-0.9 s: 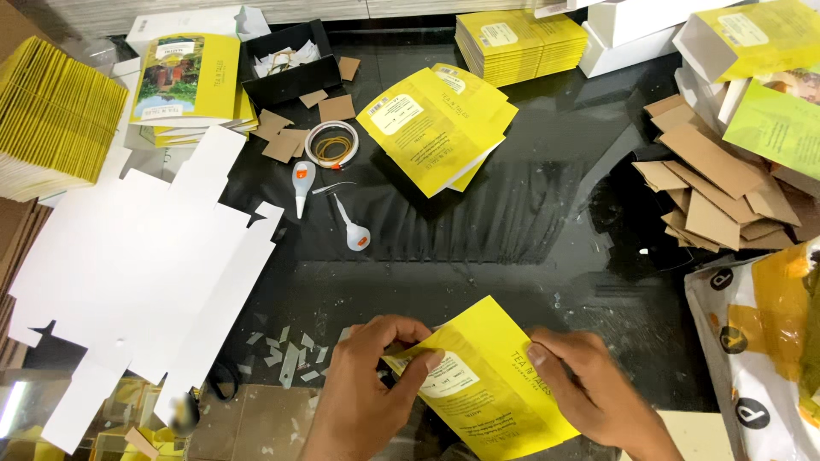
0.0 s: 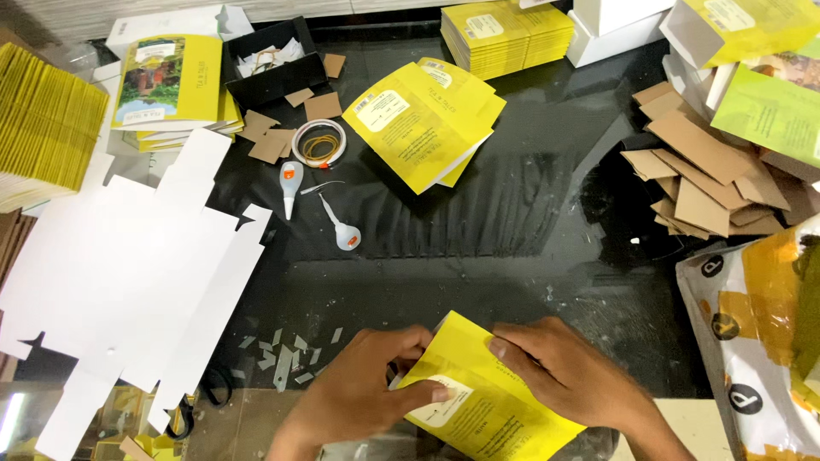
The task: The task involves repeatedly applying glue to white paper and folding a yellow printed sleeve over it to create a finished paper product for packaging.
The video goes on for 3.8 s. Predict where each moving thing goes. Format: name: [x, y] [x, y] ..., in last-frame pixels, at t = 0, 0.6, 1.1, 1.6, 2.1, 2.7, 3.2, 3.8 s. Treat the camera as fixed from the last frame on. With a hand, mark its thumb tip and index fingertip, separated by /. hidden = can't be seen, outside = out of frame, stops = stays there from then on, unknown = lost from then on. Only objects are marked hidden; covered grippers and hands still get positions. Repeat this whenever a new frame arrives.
yellow printed sleeve: [484, 394] [494, 403] [462, 348] [467, 344] [476, 337] [524, 221] [575, 117] [581, 146]
yellow printed sleeve: [415, 127] [415, 127] [415, 127] [415, 127] [415, 127] [415, 127] [415, 127] [491, 146]
left hand: [445, 383]/[450, 371] [444, 428]/[481, 393] [400, 341]/[419, 326] [420, 345]/[432, 330] [412, 338]/[415, 320] [451, 207]/[455, 200] [517, 146]/[506, 152] [434, 209]/[461, 168]
right hand: [489, 343]/[525, 371] [477, 351]/[513, 373] [576, 317]/[562, 292] [527, 347]/[518, 343] [551, 328]/[539, 343] [622, 342]/[604, 352] [595, 344]/[580, 336] [614, 332]/[599, 327]

